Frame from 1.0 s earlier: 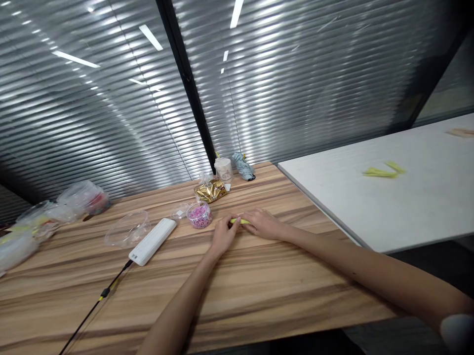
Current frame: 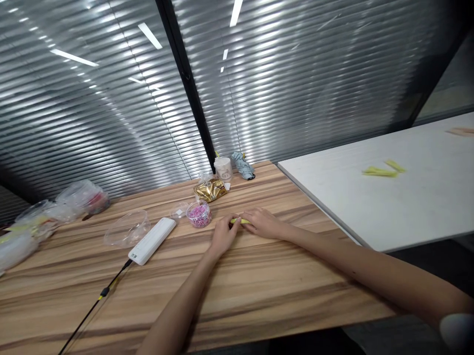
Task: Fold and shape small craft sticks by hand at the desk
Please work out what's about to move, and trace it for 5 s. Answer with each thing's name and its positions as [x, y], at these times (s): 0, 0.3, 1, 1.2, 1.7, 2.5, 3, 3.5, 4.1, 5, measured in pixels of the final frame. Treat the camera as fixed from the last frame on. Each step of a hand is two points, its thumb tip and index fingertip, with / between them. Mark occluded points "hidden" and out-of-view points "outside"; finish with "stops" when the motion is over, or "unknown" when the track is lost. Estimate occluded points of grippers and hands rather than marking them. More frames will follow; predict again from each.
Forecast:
left hand: [241, 219]/[243, 219] [241, 219]/[243, 220] [237, 217]/[237, 213] [239, 219]/[239, 215] [237, 217]/[235, 217] [235, 215]/[234, 216] [241, 220]/[239, 211] [238, 219]/[238, 219] [241, 221]/[241, 219] [242, 221]/[242, 219]

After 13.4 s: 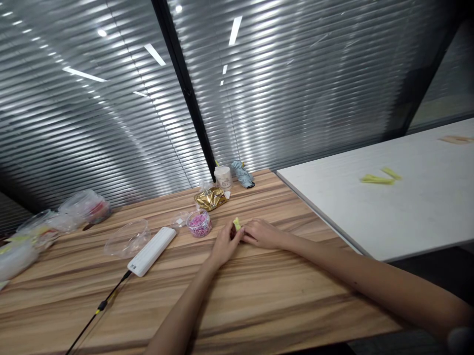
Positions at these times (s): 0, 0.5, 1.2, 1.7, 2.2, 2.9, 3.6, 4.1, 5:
left hand: [243, 230]/[240, 233] [243, 230]/[239, 234] [243, 230]/[240, 233] [243, 230]/[240, 234] [243, 230]/[240, 234] [242, 228]/[239, 232] [234, 223]/[231, 230] [235, 224]/[236, 222] [233, 224]/[232, 225]
right hand: [241, 237]/[243, 236] [242, 237]/[244, 236] [242, 238]/[243, 236] [241, 237]/[243, 236] [242, 238]/[243, 235] [241, 237]/[243, 236] [241, 234]/[241, 232] [244, 227]/[241, 227] [242, 227]/[236, 218]

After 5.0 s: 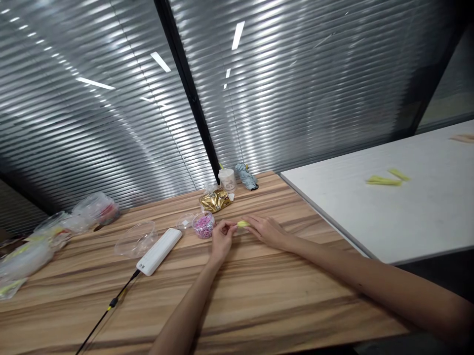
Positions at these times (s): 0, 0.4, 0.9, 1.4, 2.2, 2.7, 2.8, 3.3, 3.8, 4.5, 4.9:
bundle of yellow craft sticks: [241, 225] [238, 227] [236, 217] [190, 199] [139, 243] stops
bundle of yellow craft sticks: [384, 181] [384, 181] [384, 181] [384, 181] [384, 181] [384, 181] [384, 181] [375, 184] [250, 212] [252, 208] [249, 211]
left hand: [237, 226]/[236, 226] [242, 229]/[241, 223] [231, 222]/[228, 219] [185, 208]/[181, 201] [215, 220]/[215, 211] [219, 225]/[213, 216] [218, 224]/[212, 216] [211, 225]/[208, 227] [209, 226]/[209, 225] [222, 222]/[223, 217] [235, 225]/[233, 223]
right hand: [246, 229]/[241, 219] [251, 228]/[244, 227] [248, 222]/[246, 207] [249, 225]/[242, 219] [251, 222]/[243, 210] [325, 176]/[323, 168] [337, 175]/[337, 166] [379, 189]/[379, 189] [256, 205]/[255, 212] [248, 211]/[248, 210] [246, 213]/[244, 219]

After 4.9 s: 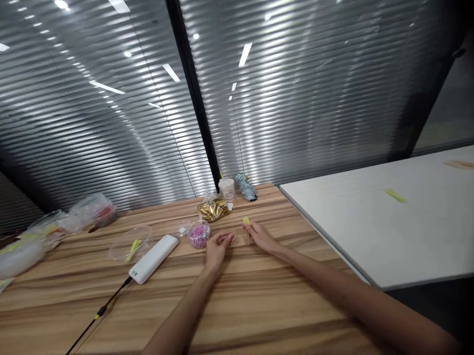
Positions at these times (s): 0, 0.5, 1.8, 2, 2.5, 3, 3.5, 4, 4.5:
bundle of yellow craft sticks: [247, 223] [243, 234] [246, 232] [250, 226] [243, 237] [237, 239] [236, 242] stops
left hand: [232, 236]/[230, 234] [236, 238]/[235, 238] [239, 239]/[240, 244] [239, 242]/[242, 250] [238, 245]/[241, 245] [238, 245]/[236, 232] [239, 246]/[238, 239] [232, 240]/[231, 237] [234, 241]/[233, 239]
right hand: [243, 224]/[242, 230] [234, 239]/[235, 240] [240, 233]/[243, 236] [244, 229]/[245, 232] [237, 238]/[240, 242] [239, 245]/[231, 228] [245, 250]/[233, 229] [240, 245]/[232, 239] [240, 246]/[234, 241]

